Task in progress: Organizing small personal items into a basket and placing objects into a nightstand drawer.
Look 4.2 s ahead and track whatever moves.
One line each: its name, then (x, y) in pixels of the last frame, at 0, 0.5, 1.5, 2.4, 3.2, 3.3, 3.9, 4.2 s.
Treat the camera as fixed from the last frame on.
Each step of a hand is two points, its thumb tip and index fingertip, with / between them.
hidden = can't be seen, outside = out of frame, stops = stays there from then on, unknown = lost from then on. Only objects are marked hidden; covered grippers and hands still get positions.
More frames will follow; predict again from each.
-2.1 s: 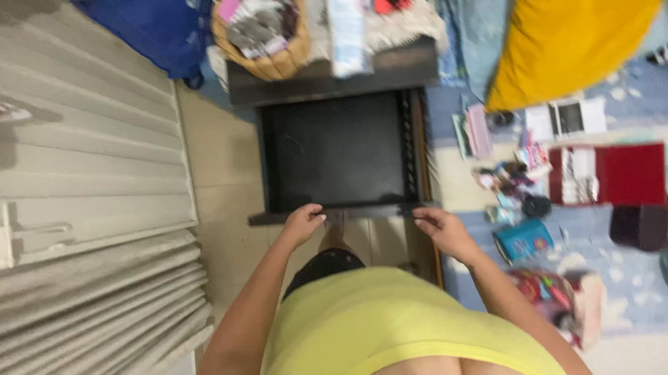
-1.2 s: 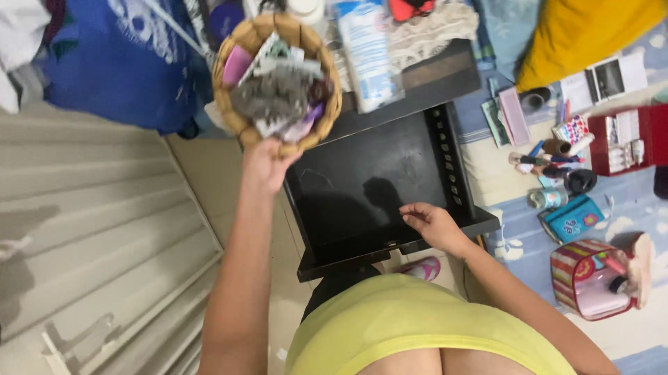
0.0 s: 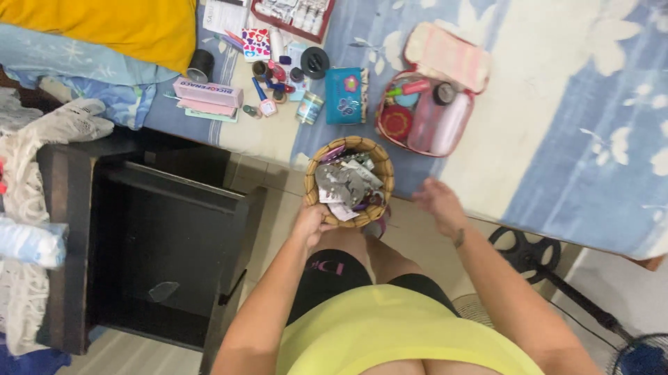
round woven basket: (349, 182) (343, 154) (365, 133) (354, 138) stops
gray scrunchie: (353, 184) (344, 132) (361, 94) (415, 94) hidden hidden hidden hidden
blue patterned fabric pouch: (332, 177) (329, 151) (351, 138) (376, 137) (384, 139) (389, 147) (419, 135) (422, 131)
left hand: (329, 209)/(327, 192) (327, 187)/(324, 174) (347, 163)/(337, 151) (362, 146)/(361, 139) (372, 140)/(383, 129) (380, 143)/(381, 133) (403, 144)/(407, 124) (415, 151)/(424, 123)
right hand: (428, 182)/(423, 183) (427, 148)/(424, 143) (374, 151)/(373, 144) (410, 147)/(412, 132) (397, 126)/(389, 115) (396, 133)/(391, 124) (436, 136)/(436, 125) (439, 147)/(443, 140)

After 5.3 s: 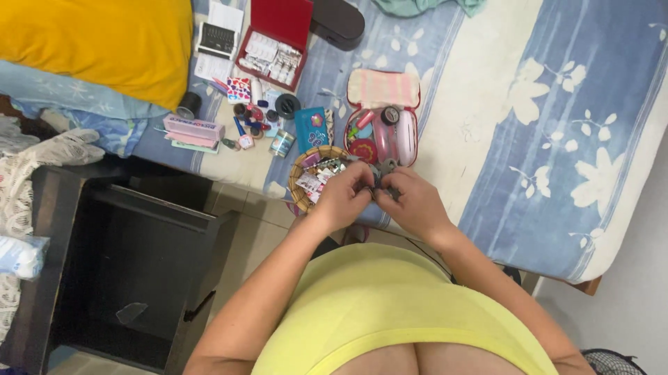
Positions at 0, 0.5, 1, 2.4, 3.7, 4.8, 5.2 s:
gray scrunchie: (386, 170) (364, 161) (366, 153) (376, 152) (373, 140) (352, 157) (355, 152)
blue patterned fabric pouch: (373, 179) (352, 170) (349, 162) (359, 161) (354, 156) (338, 188) (339, 187)
left hand: (367, 192)/(368, 183) (347, 180)/(342, 159) (345, 170)/(341, 160) (350, 177)/(348, 169) (343, 175)/(346, 172) (325, 190)/(325, 170) (320, 196)/(330, 168)
right hand: (379, 193)/(383, 184) (362, 181)/(364, 177) (354, 179)/(361, 169) (364, 176)/(373, 171) (359, 172)/(371, 163) (357, 199)/(344, 176) (352, 199)/(346, 170)

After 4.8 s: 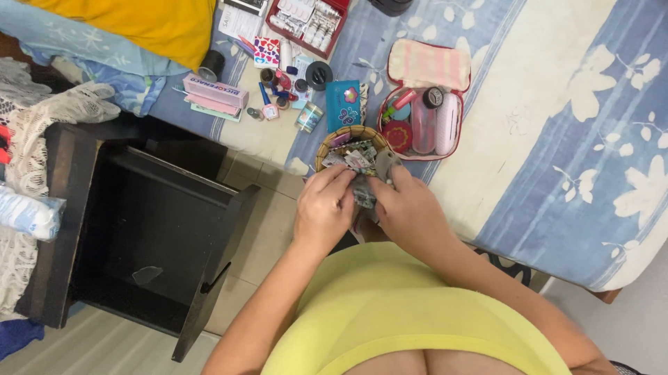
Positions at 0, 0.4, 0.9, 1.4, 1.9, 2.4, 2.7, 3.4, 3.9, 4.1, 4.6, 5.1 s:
gray scrunchie: (386, 164) (390, 163) (392, 165) (466, 158) (500, 124) stops
blue patterned fabric pouch: (362, 191) (363, 190) (365, 187) (359, 176) (363, 177) (378, 207) (376, 201) (372, 168) (395, 189) (397, 194) (390, 188) (399, 185)
left hand: (349, 192)/(353, 172) (343, 198)/(357, 170) (349, 189)/(365, 166) (353, 185)/(361, 164) (356, 184)/(366, 165) (366, 215)/(373, 192) (352, 207)/(353, 194) (327, 169)/(329, 170) (394, 193)/(396, 188) (397, 188)/(397, 185) (385, 174)/(386, 174) (396, 163)/(400, 167)
right hand: (383, 204)/(371, 179) (377, 204)/(374, 173) (382, 201)/(380, 168) (476, 155)/(474, 146) (472, 146)/(478, 129) (400, 196)/(391, 182) (407, 187)/(405, 181) (430, 169)/(434, 169) (400, 170)/(397, 161) (398, 178)/(393, 174) (399, 183)/(396, 169) (407, 182)/(409, 163)

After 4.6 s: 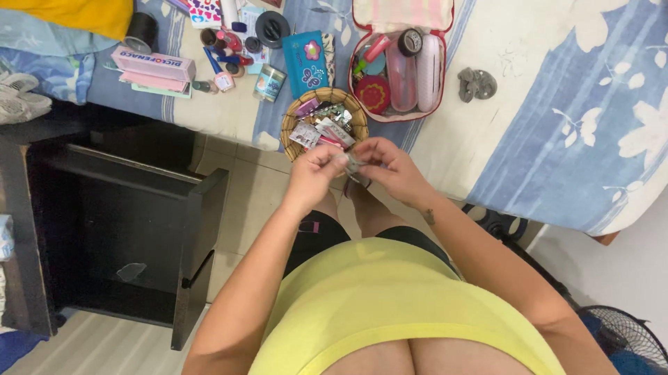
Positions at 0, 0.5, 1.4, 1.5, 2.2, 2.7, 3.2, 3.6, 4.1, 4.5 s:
blue patterned fabric pouch: (355, 170) (363, 166) (400, 156) (405, 154) (399, 130) stops
blister pack of pink capsules: (305, 134) (305, 134) (305, 134) (305, 134) (305, 134) (292, 127) (283, 136) (276, 143) (265, 149) (277, 159)
white and pink sachets: (336, 131) (336, 131) (336, 131) (336, 131) (336, 131) (314, 118) (321, 123) (342, 107) (272, 16) (272, 16)
pink disposable razors: (327, 143) (327, 143) (327, 143) (327, 143) (327, 143) (327, 143) (327, 143) (327, 143) (327, 143) (307, 131)
left hand: (345, 160)/(346, 160) (355, 147)/(361, 151) (408, 164)/(409, 140) (411, 163)/(408, 144) (294, 144)/(288, 134) (286, 140)/(286, 130) (268, 136)/(273, 136) (261, 140)/(264, 137) (256, 141)/(256, 133) (275, 152)/(272, 142)
right hand: (360, 171)/(356, 154) (368, 171)/(369, 149) (432, 153)/(426, 150) (438, 143)/(440, 122) (422, 131)/(423, 125) (320, 135)/(323, 113) (332, 131)/(338, 129) (360, 114)/(359, 106) (318, 51)/(325, 27) (300, 130)/(299, 122)

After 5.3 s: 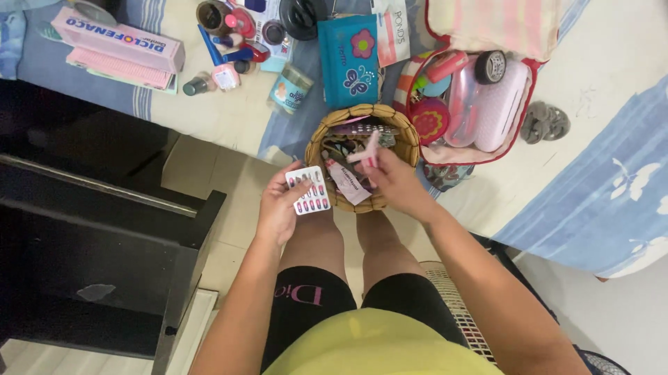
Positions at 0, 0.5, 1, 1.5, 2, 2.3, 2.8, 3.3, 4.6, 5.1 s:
blister pack of pink capsules: (308, 191) (305, 188) (296, 192) (297, 195) (316, 195) (324, 185) (323, 186) (349, 160) (402, 216) (397, 210)
pink disposable razors: (368, 153) (367, 30) (369, 16) stops
white pill blister packs: (363, 130) (363, 130) (363, 130) (363, 130) (363, 130) (358, 144) (353, 183) (387, 165) (462, 207) (460, 203)
green spiral hair tie: (382, 143) (382, 143) (382, 143) (382, 143) (368, 166) (360, 180) (344, 206) (369, 189) (462, 192) (498, 161)
left hand: (308, 183)/(303, 164) (301, 185)/(294, 164) (288, 187)/(283, 170) (290, 191)/(284, 175) (314, 195)/(312, 176) (319, 193)/(306, 156) (328, 182)/(325, 164) (366, 179)/(360, 146) (436, 228)/(433, 211) (427, 223)/(424, 185)
right hand: (366, 170)/(365, 160) (361, 49)/(363, 30) (379, 62)/(381, 46) (356, 163)/(353, 156) (372, 166)/(367, 157) (369, 149)/(367, 142) (361, 202)/(363, 177) (402, 181)/(403, 162) (479, 219)/(478, 201) (478, 216)/(479, 201)

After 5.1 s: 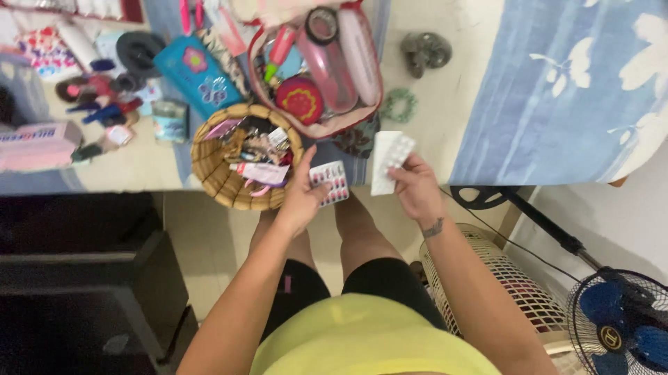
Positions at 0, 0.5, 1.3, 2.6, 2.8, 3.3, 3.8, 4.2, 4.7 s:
blue patterned fabric pouch: (357, 139) (357, 139) (357, 139) (357, 139) (357, 139) (357, 139) (344, 137) (349, 119) (349, 119)
blister pack of pink capsules: (329, 183) (312, 189) (232, 219) (234, 213) (257, 209) (294, 203) (293, 198) (326, 200) (357, 148)
white pill blister packs: (391, 160) (329, 173) (214, 215) (208, 211) (231, 206) (272, 198) (271, 194) (308, 196) (343, 154)
tan scrunchie: (236, 143) (236, 143) hidden (209, 161) (328, 119) (379, 106) (370, 115) stops
left hand: (330, 188)/(318, 150) (324, 180)/(320, 166) (212, 215)/(213, 193) (210, 213)/(213, 196) (235, 209)/(239, 190) (275, 202)/(277, 182) (273, 198)/(274, 175) (315, 200)/(316, 181) (337, 202)/(321, 170)
right hand: (393, 169)/(393, 153) (333, 190)/(339, 161) (256, 145)/(241, 132) (263, 168)/(253, 155) (352, 127)/(352, 113) (388, 121)/(400, 109) (332, 158)/(329, 150) (346, 170)/(344, 160) (348, 149)/(351, 138)

